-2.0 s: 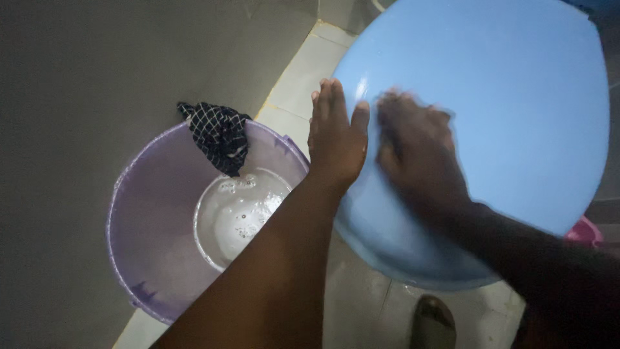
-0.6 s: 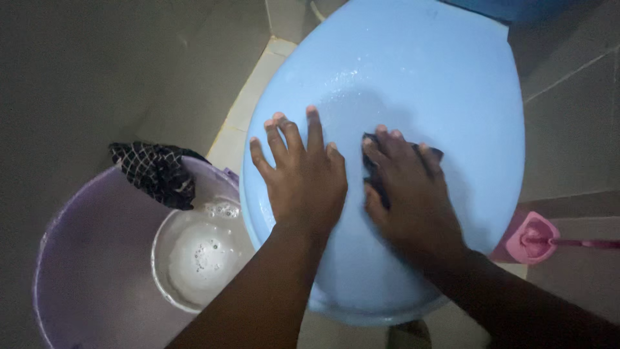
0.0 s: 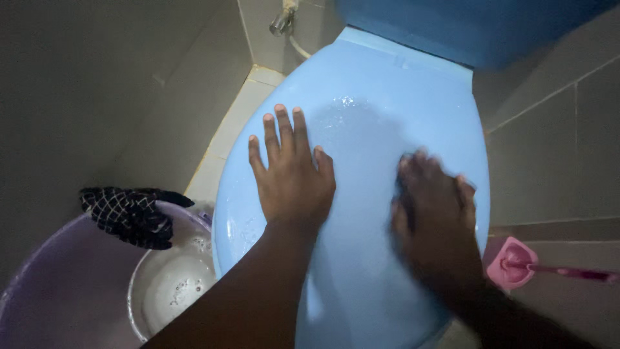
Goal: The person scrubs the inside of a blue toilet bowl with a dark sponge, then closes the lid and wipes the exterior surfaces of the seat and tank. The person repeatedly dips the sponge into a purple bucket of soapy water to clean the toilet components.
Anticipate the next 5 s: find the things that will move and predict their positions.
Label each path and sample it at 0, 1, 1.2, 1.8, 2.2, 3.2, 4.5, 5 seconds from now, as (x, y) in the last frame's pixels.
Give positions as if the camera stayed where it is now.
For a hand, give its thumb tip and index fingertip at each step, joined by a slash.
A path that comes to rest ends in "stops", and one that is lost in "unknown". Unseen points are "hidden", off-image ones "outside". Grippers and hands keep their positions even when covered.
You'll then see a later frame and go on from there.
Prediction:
dark scouring sponge: (421, 189) (426, 140) (422, 115) (394, 131) (403, 90) (317, 89) (390, 39) (442, 48)
left hand: (316, 151)/(291, 110) (323, 141)/(295, 101) (326, 141)/(297, 101) (325, 142)/(299, 101) (322, 143)/(294, 101) (307, 133)/(280, 96) (315, 136)/(278, 98) (319, 135)/(283, 95)
right hand: (399, 208)/(409, 163) (397, 156)/(408, 111) (390, 119)/(416, 79) (367, 155)/(372, 109) (367, 116)/(377, 71) (300, 123)/(290, 77) (368, 40)/(384, 47) (424, 59)/(425, 47)

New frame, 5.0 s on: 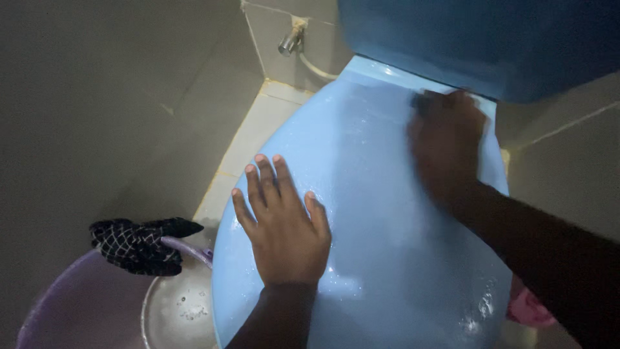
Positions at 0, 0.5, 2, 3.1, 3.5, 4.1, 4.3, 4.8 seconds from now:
dark scouring sponge: (434, 107) (454, 123) (417, 101) (358, 89) (400, 99) (457, 120) (422, 113) (462, 118)
left hand: (309, 199)/(273, 162) (316, 162)/(289, 127) (326, 153)/(281, 124) (321, 149)/(275, 123) (329, 147)/(290, 112) (348, 147)/(291, 115) (353, 152)/(303, 109) (408, 199)/(366, 145)
right hand: (416, 118)/(418, 104) (438, 127)/(442, 124) (410, 110)/(416, 123) (349, 91)/(354, 97) (396, 117)/(400, 122) (455, 129)/(444, 120) (428, 121)/(419, 123) (464, 131)/(467, 141)

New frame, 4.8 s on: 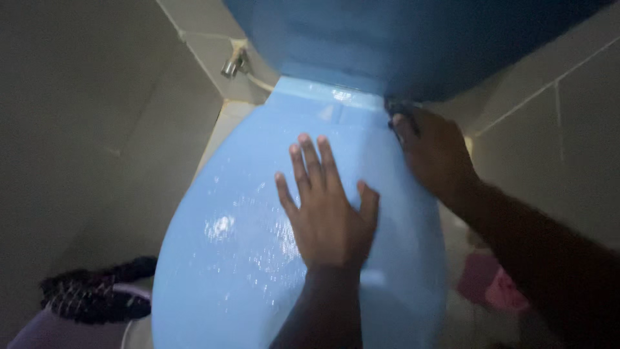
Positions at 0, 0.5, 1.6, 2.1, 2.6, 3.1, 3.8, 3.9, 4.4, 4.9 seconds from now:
dark scouring sponge: (401, 113) (423, 122) (437, 148) (437, 149) (425, 136) (428, 124) (383, 114) (386, 117) (373, 107) (314, 94)
left hand: (362, 191)/(318, 145) (365, 190)/(321, 145) (366, 197)/(323, 149) (364, 196)/(321, 150) (364, 197)/(322, 152) (365, 195)/(319, 151) (361, 188)/(317, 144) (359, 191)/(316, 148) (268, 156)/(237, 122) (278, 157)/(243, 127)
right hand: (404, 125)/(409, 134) (416, 138)/(425, 138) (432, 145)/(437, 151) (419, 136)/(434, 154) (418, 130)/(424, 147) (424, 114)/(439, 129) (377, 116)/(383, 118) (378, 117)/(390, 127) (373, 109)/(375, 116) (312, 101)/(323, 111)

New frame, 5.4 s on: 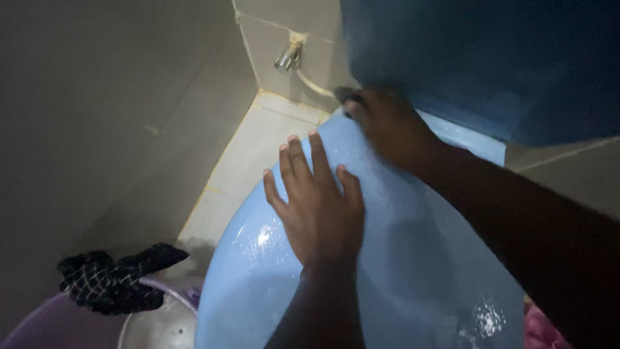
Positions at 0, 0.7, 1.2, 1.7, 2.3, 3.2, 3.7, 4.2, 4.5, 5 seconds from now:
dark scouring sponge: (352, 98) (375, 102) (369, 101) (385, 113) (388, 111) (412, 116) (421, 104) (434, 117) (485, 134) (484, 142)
right hand: (354, 105)/(357, 117) (378, 105)/(384, 114) (378, 113)/(378, 107) (391, 120)/(402, 130) (391, 111)/(397, 132) (416, 113)/(415, 138) (422, 109)/(429, 121) (443, 124)/(446, 135) (487, 142)/(494, 157) (485, 141)/(493, 169)

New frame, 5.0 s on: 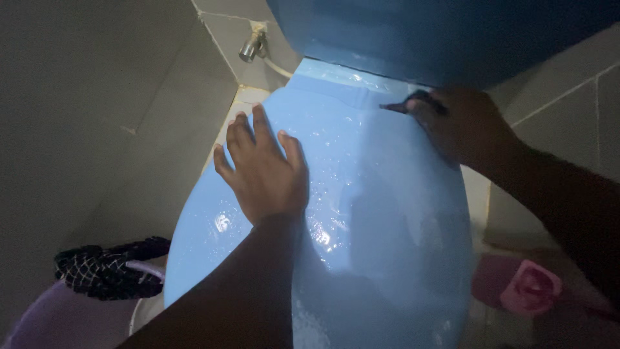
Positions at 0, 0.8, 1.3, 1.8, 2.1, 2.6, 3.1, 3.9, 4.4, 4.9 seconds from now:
dark scouring sponge: (415, 104) (395, 120) (411, 103) (414, 110) (401, 189) (385, 184) (366, 190) (383, 97) (384, 96) (400, 99)
left hand: (281, 137)/(251, 107) (285, 132)/(257, 103) (286, 130)/(256, 103) (280, 130)/(249, 103) (290, 137)/(252, 103) (299, 183)/(274, 140) (293, 181)/(273, 137) (292, 183)/(274, 139) (293, 185)/(275, 140) (289, 180)/(265, 138)
right hand: (414, 103)/(428, 128) (364, 143)/(389, 100) (390, 107)/(406, 72) (388, 125)/(402, 77) (371, 224)/(372, 170) (362, 219)/(355, 167) (351, 238)/(333, 188) (354, 127)/(355, 76) (356, 126)/(357, 78) (370, 132)/(367, 84)

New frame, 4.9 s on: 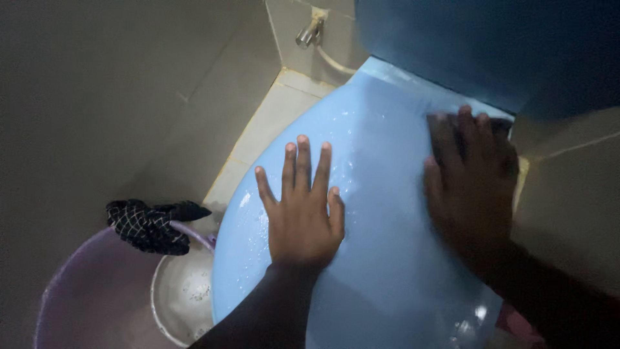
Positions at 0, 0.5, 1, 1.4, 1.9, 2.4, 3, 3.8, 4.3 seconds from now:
dark scouring sponge: (467, 139) (443, 194) (244, 293) (165, 341) outside outside (427, 132) outside outside
left hand: (333, 191)/(319, 146) (333, 191)/(308, 150) (136, 291)/(152, 272) outside (166, 326)/(171, 328) (137, 303)/(136, 308) (367, 114)/(352, 122) outside outside
right hand: (426, 162)/(435, 116) (412, 218)/(423, 174) (253, 313)/(225, 277) (181, 339)/(180, 339) outside (168, 346)/(167, 344) (441, 95)/(472, 30) outside outside

